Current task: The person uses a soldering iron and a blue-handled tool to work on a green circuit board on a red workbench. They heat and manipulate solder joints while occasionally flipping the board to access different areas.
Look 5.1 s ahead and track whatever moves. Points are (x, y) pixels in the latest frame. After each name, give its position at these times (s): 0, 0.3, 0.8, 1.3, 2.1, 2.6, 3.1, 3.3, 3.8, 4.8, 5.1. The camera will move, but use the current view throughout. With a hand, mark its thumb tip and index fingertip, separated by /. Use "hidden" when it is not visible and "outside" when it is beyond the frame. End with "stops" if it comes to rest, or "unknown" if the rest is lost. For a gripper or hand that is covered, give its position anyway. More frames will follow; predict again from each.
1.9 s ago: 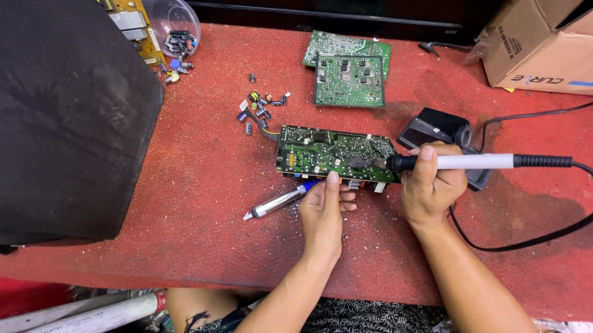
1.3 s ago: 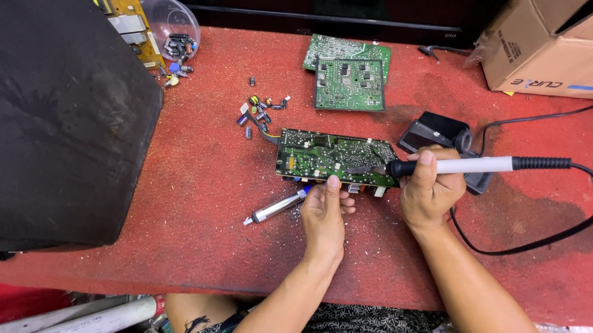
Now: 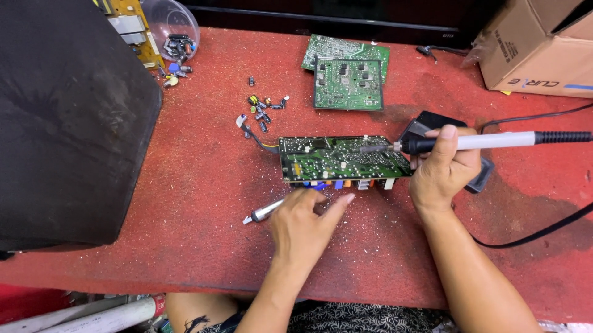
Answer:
white-handled soldering iron: (473, 142) (456, 144) (476, 145) (503, 142) (478, 153) (457, 161) (478, 167) (472, 166) (471, 170) (466, 162) (462, 164)
large green circuit board with wire connector: (343, 158) (341, 172) (344, 165) (342, 147) (341, 151) (341, 153) (341, 156) stops
left hand: (349, 202)/(324, 202) (353, 202)/(316, 159) (347, 204)/(326, 164) (353, 170)/(315, 157) (351, 179)/(319, 162) (353, 181)/(319, 167) (355, 181)/(321, 138) (349, 183)/(322, 138) (351, 185)/(323, 141) (354, 192)/(327, 149) (353, 194)/(326, 150)
right hand: (454, 128)/(430, 135) (432, 131)/(415, 138) (459, 132)/(434, 136) (489, 128)/(459, 134) (452, 140)/(433, 147) (426, 143)/(419, 152) (450, 151)/(433, 160) (448, 151)/(433, 160) (443, 152)/(430, 161) (432, 147)/(423, 161) (426, 149)/(422, 164)

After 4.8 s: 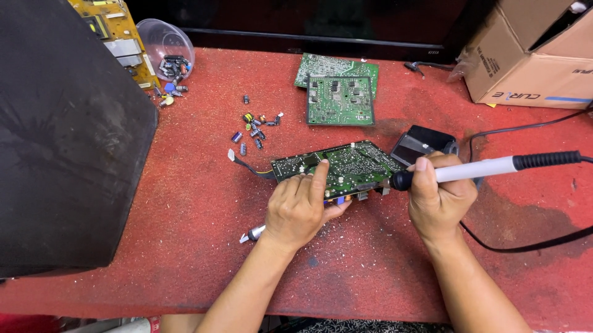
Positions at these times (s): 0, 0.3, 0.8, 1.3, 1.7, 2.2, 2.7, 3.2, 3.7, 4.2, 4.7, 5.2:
white-handled soldering iron: (456, 172) (452, 174) (451, 186) (466, 157) (438, 158) (443, 156) (434, 165) (434, 168) (433, 167) (427, 176) stops
large green circuit board with wire connector: (338, 171) (338, 172) (339, 172) (336, 169) (332, 168) (332, 156) (331, 164) (329, 164) stops
left hand: (351, 204)/(323, 162) (350, 205)/(322, 163) (350, 206)/(323, 164) (340, 199)/(323, 172) (321, 192)/(320, 171) (318, 178)/(251, 162) (327, 180)/(298, 183) (323, 175)/(303, 178) (319, 180)/(323, 187) (318, 178)/(325, 191) stops
right hand: (423, 159)/(415, 172) (418, 161)/(415, 175) (414, 170)/(414, 183) (450, 141)/(431, 156) (432, 145)/(409, 151) (431, 144)/(412, 138) (423, 155)/(404, 149) (420, 159)/(400, 156) (419, 159)/(399, 157) (405, 166)/(392, 168) stops

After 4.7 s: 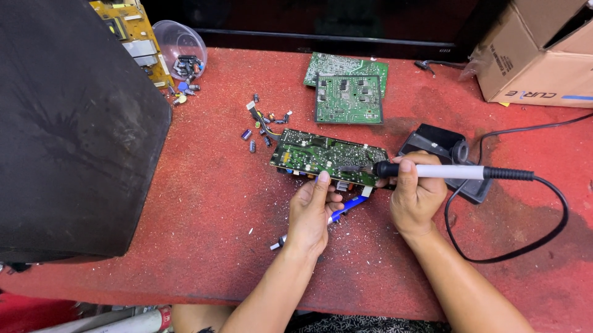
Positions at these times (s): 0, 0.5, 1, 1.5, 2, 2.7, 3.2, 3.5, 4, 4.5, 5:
white-handled soldering iron: (432, 171) (429, 171) (425, 154) (413, 131) (427, 144) (434, 148) (447, 161) (445, 161) (438, 157) (425, 157) (420, 165)
blue and silver desoldering pump: (331, 218) (331, 218) (331, 218) (331, 218) (331, 218) (331, 218) (331, 218) (329, 225) (256, 183) (280, 147) (290, 153)
left hand: (324, 174)/(331, 186) (323, 173)/(330, 187) (325, 178)/(333, 192) (326, 181)/(336, 194) (328, 184)/(337, 192) (338, 186)/(338, 182) (345, 230)/(341, 204) (326, 228)/(323, 222) (203, 165)/(264, 180) (250, 132)/(291, 127) (259, 143)/(297, 140)
right hand: (410, 162)/(398, 163) (409, 163)/(395, 164) (400, 149)/(389, 153) (384, 133)/(384, 138) (394, 152)/(385, 150) (404, 152)/(407, 151) (417, 159)/(424, 155) (417, 158)/(422, 155) (418, 151)/(417, 151) (404, 154)/(404, 155) (398, 161)/(400, 160)

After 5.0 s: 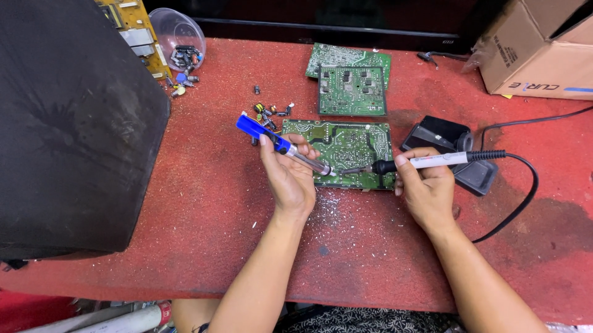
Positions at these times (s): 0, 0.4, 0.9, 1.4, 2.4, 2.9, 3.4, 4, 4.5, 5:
white-handled soldering iron: (423, 162) (422, 163) (421, 169) (427, 164) (445, 155) (418, 166) (419, 167) (415, 168) (405, 191) (403, 196)
blue and silver desoldering pump: (290, 150) (291, 152) (292, 152) (297, 144) (284, 150) (263, 157) (275, 154) (285, 148) (290, 149) (290, 150)
left hand: (258, 140)/(297, 137) (260, 142)/(298, 140) (262, 143)/(302, 141) (280, 140)/(314, 135) (239, 163)/(296, 147) (203, 154)/(265, 160) (244, 139)/(270, 124) (260, 136)/(276, 121) (265, 140)/(287, 123) (265, 141)/(289, 126)
right hand: (400, 158)/(401, 157) (400, 159)/(401, 158) (394, 165)/(397, 163) (401, 158)/(404, 161) (422, 146)/(424, 149) (393, 161)/(397, 159) (394, 162)/(397, 159) (391, 163)/(394, 160) (372, 179)/(389, 186) (372, 181)/(390, 193)

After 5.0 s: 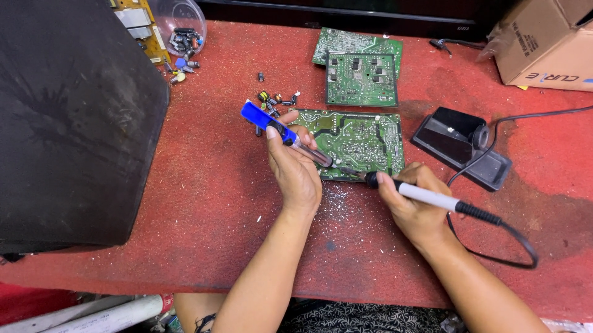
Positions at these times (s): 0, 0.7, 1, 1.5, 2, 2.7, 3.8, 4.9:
white-handled soldering iron: (412, 191) (483, 151) (475, 150) (428, 161) (425, 161) (423, 163) (418, 164) (462, 153)
blue and silver desoldering pump: (295, 142) (346, 134) (330, 129) (274, 146) (275, 140) (288, 137) (294, 137) (325, 126)
left hand: (268, 132)/(293, 116) (358, 141)/(355, 118) (339, 134)/(345, 114) (216, 136)/(279, 143) (246, 123)/(260, 104) (259, 126)/(280, 107) (264, 127)/(285, 107) (340, 130)/(340, 105)
right hand: (380, 175)/(398, 188) (459, 134)/(470, 150) (450, 134)/(463, 149) (396, 154)/(403, 153) (394, 154)/(400, 153) (392, 156)/(397, 154) (385, 160)/(388, 154) (432, 139)/(439, 151)

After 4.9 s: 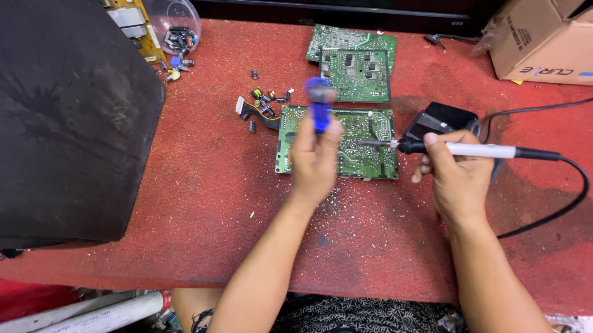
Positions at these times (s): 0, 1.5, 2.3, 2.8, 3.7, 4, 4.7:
white-handled soldering iron: (459, 149) (431, 134) (483, 126) (453, 140) (431, 183) (431, 184) (424, 179)
blue and silver desoldering pump: (321, 123) (276, 140) (268, 146) (265, 143) (291, 149) (294, 149) (284, 150)
large green circuit board with wire connector: (337, 142) (341, 139) (352, 135) (342, 148) stops
left hand: (336, 126)/(335, 101) (274, 110)/(278, 114) (236, 115)/(260, 123) (230, 113)/(261, 118) (286, 129)/(299, 136) (288, 131)/(303, 139) (257, 135)/(284, 138)
right hand: (428, 135)/(436, 147) (414, 125)/(416, 107) (498, 120)/(481, 109) (438, 128)/(425, 117) (404, 172)/(398, 170) (405, 172)/(398, 170) (392, 171)/(390, 168)

